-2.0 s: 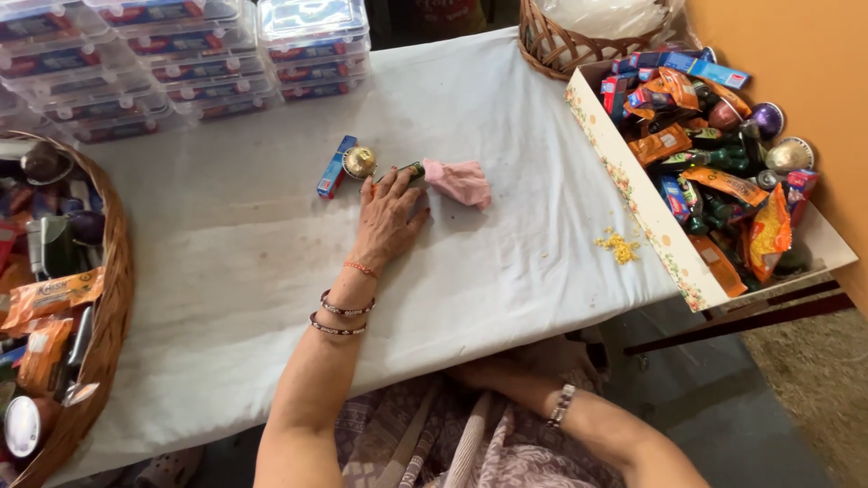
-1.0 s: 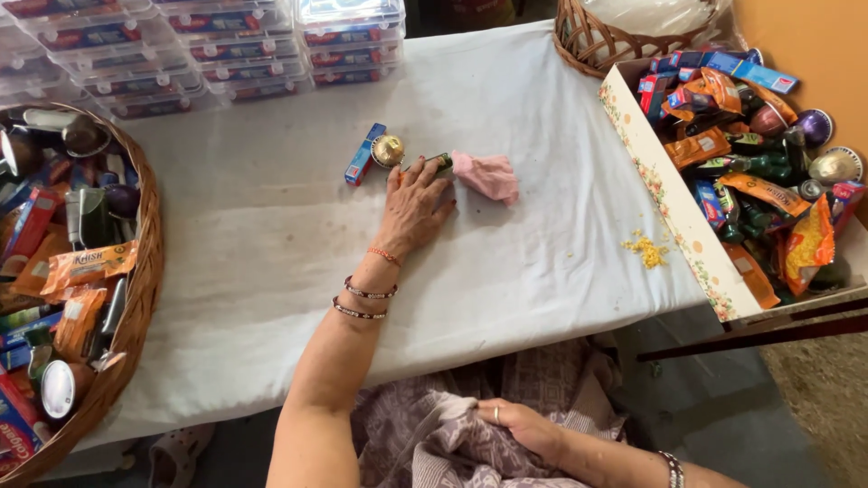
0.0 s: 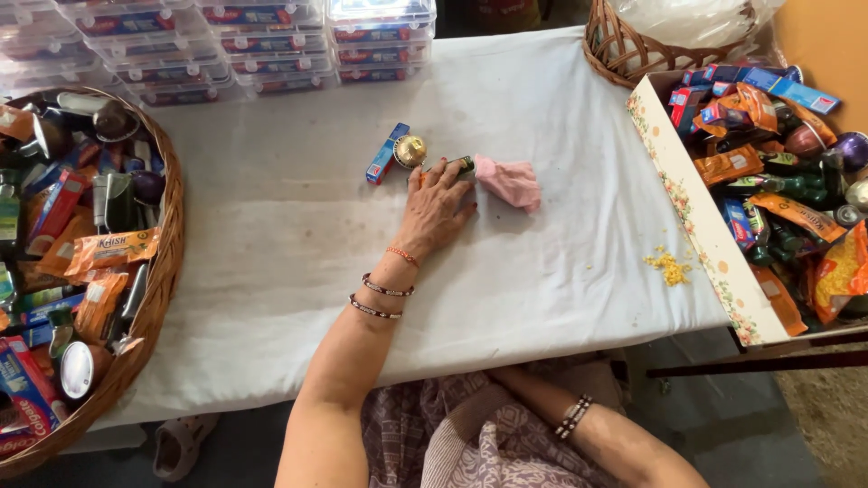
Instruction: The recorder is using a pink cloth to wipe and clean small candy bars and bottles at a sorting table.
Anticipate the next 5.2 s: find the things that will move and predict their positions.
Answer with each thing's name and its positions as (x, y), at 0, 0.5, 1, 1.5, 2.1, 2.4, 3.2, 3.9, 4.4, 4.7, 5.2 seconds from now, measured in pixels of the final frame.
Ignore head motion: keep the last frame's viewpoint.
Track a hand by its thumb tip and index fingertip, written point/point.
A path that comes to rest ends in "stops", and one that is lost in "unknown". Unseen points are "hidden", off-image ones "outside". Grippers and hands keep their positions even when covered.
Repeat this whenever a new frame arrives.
pink cloth: (510, 182) (510, 182) (510, 182) (510, 182) (510, 182) (510, 182) (510, 182) (510, 182) (499, 150) (488, 150) (497, 152)
orange wrapped packet: hidden hidden hidden hidden hidden hidden hidden hidden (447, 189) (424, 184) (386, 177)
left hand: (472, 208)/(468, 184) (472, 203)/(469, 180) (475, 208)/(471, 183) (475, 206)/(471, 184) (476, 208)/(473, 185) (473, 209)/(470, 186) (471, 209)/(468, 183) (457, 196)/(453, 168) (455, 190)/(447, 163) (455, 195)/(452, 166) (435, 190)/(437, 165)
right hand: (402, 426)/(389, 409) (516, 441)/(487, 442) (504, 365)/(506, 340) (545, 395)/(551, 393) (498, 472)/(502, 464) (520, 462)/(521, 454) (546, 392)/(535, 363) (488, 226)/(477, 197) (498, 159)/(499, 132) (483, 167)/(481, 144) (500, 157)/(496, 139)

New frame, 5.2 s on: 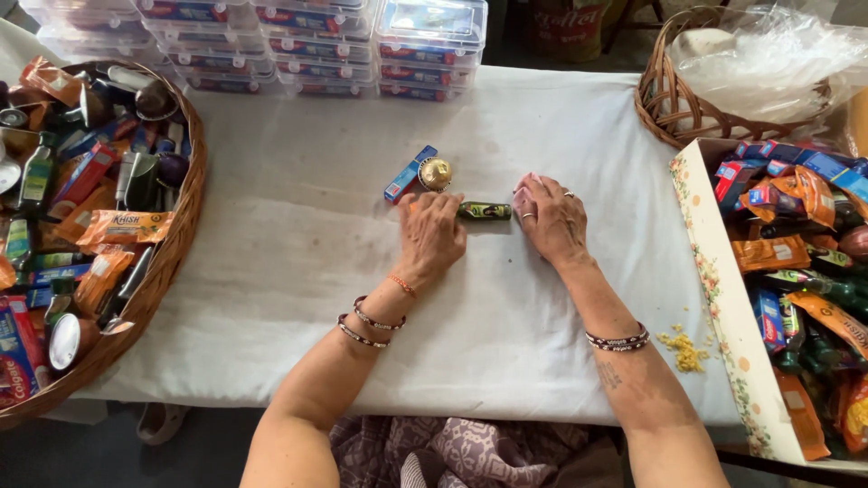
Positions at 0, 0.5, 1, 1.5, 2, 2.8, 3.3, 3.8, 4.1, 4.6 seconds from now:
pink cloth: (525, 192) (464, 201) (522, 207) (492, 199) (473, 207) (481, 206) (525, 189) (513, 191) (520, 186) (526, 190)
small dark green bottle: (483, 210) (515, 213) (493, 216) (484, 219) (471, 223) (474, 223) (499, 210) stops
left hand: (454, 221)/(460, 196) (467, 230)/(465, 219) (474, 232)/(467, 220) (476, 231)/(467, 219) (475, 232)/(467, 214) (479, 230)/(470, 218) (480, 227)/(470, 220) (475, 224)/(467, 219) (479, 232)/(470, 217) (480, 231)/(471, 218)
right hand: (528, 198)/(528, 178) (478, 225)/(472, 194) (525, 192)/(531, 188) (499, 210)/(506, 201) (495, 220)/(484, 204) (509, 213)/(495, 198) (534, 187)/(536, 186) (524, 194)/(525, 189) (528, 187)/(532, 184) (534, 193)/(536, 188)

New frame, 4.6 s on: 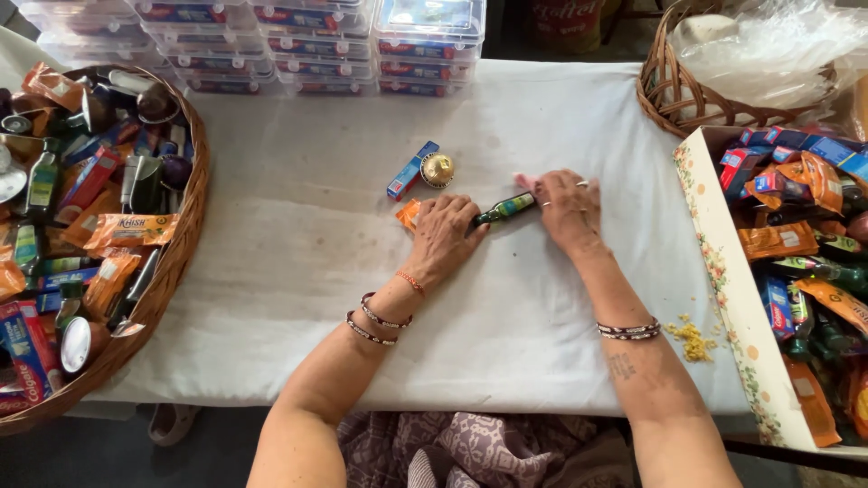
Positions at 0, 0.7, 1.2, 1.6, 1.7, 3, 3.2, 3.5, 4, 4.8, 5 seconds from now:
pink cloth: (532, 186) (533, 178) (511, 191) (514, 187) (485, 200) (484, 202) (498, 194) (521, 174) (518, 185) (527, 185) (500, 186)
small dark green bottle: (506, 209) (508, 205) (499, 211) (498, 212) (480, 219) (480, 220) (491, 215) (503, 209) (501, 209) (502, 209) (495, 215)
right hand: (539, 188)/(541, 183) (540, 183)/(543, 178) (519, 192)/(523, 189) (527, 193)/(526, 185) (514, 209)/(501, 196) (504, 210)/(497, 193) (522, 209)/(510, 197) (528, 187)/(530, 178) (532, 195)/(532, 185) (538, 192)/(540, 186) (516, 198)/(514, 184)

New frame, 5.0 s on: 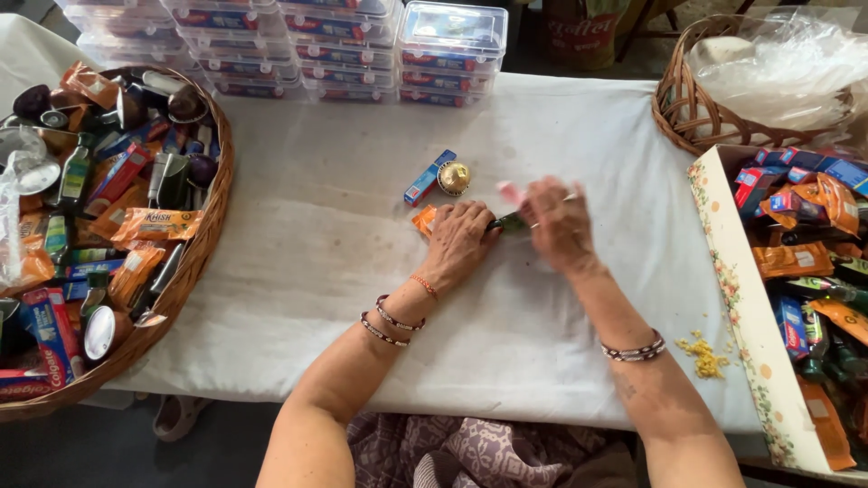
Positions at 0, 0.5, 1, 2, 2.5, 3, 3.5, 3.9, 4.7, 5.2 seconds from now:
pink cloth: (514, 194) (529, 195) (494, 209) (520, 192) (547, 188) (528, 194) (512, 197) (544, 191) (517, 193) (541, 184)
right hand: (530, 206)/(528, 192) (543, 205)/(544, 194) (519, 223)/(510, 212) (532, 202)/(534, 189) (554, 194)/(559, 188) (539, 205)/(541, 195) (528, 210)/(524, 194) (555, 197)/(558, 190) (529, 205)/(530, 194) (549, 197)/(551, 187)

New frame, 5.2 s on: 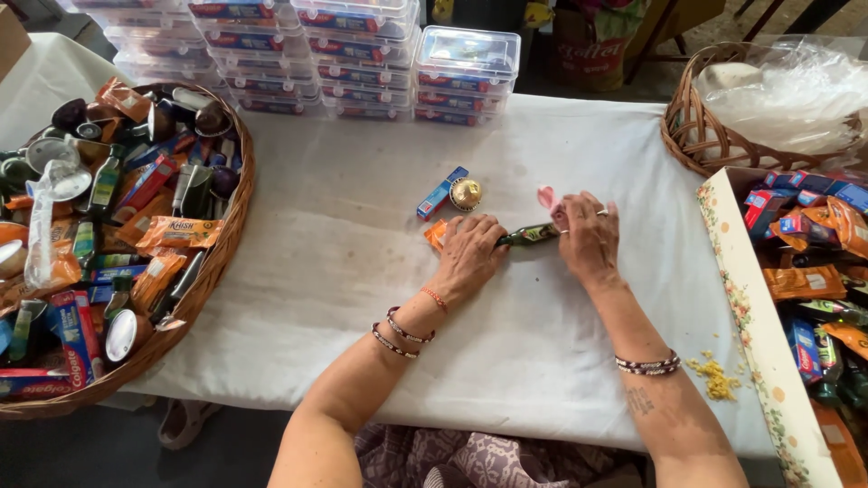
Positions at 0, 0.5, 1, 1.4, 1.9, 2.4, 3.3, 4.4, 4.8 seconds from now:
pink cloth: (551, 202) (556, 209) (519, 221) (549, 202) (555, 207) (531, 214) (536, 204) (522, 218) (524, 210)
small dark green bottle: (529, 236) (531, 235) (512, 239) (528, 239) (530, 234) (520, 237) (526, 236) (513, 242) (516, 242)
left hand: (506, 249)/(504, 235) (505, 246)/(502, 236) (504, 242)/(500, 232) (509, 251)/(501, 235) (508, 248)/(501, 235) (508, 245)/(499, 235) (507, 245)/(500, 236) (465, 211)/(450, 182) (506, 254)/(500, 237)
right hand: (558, 215)/(560, 205) (564, 213)/(567, 211) (529, 229)/(533, 220) (554, 213)/(557, 206) (561, 209)/(567, 208) (542, 222)/(544, 213) (543, 217)/(547, 203) (528, 222)/(534, 219) (531, 222)/(533, 214)

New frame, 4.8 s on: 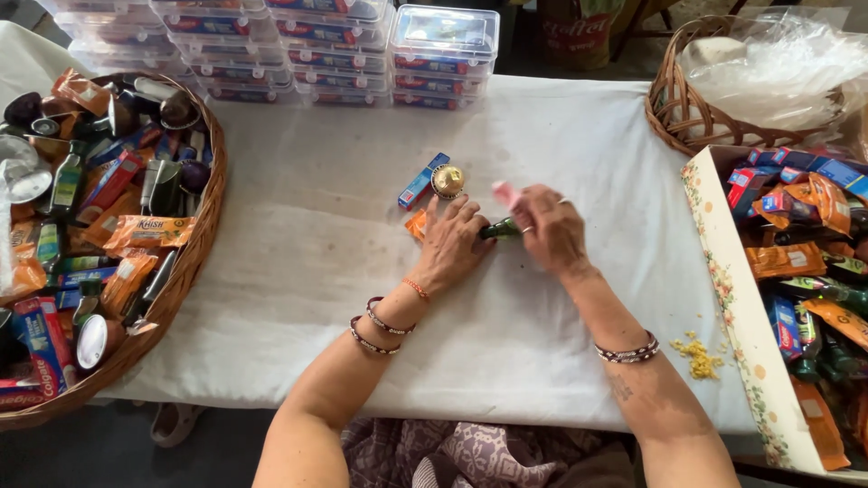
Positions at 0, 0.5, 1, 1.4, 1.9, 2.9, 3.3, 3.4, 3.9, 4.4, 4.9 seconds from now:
pink cloth: (509, 197) (544, 183) (517, 197) (508, 199) (535, 188) (496, 205) (511, 192) (485, 209) (520, 188) (538, 190) (512, 197)
small dark green bottle: (502, 229) (519, 219) (507, 222) (503, 228) (512, 220) (490, 225) (502, 222) (482, 226) (505, 219) (509, 217) (501, 220)
right hand: (516, 209)/(518, 200) (548, 192)/(550, 190) (527, 204)/(529, 198) (515, 209)/(517, 200) (540, 196)/(546, 188) (521, 220)/(511, 207) (520, 207)/(522, 195) (510, 224)/(502, 207) (526, 204)/(529, 192) (543, 201)/(548, 189) (525, 209)/(526, 200)

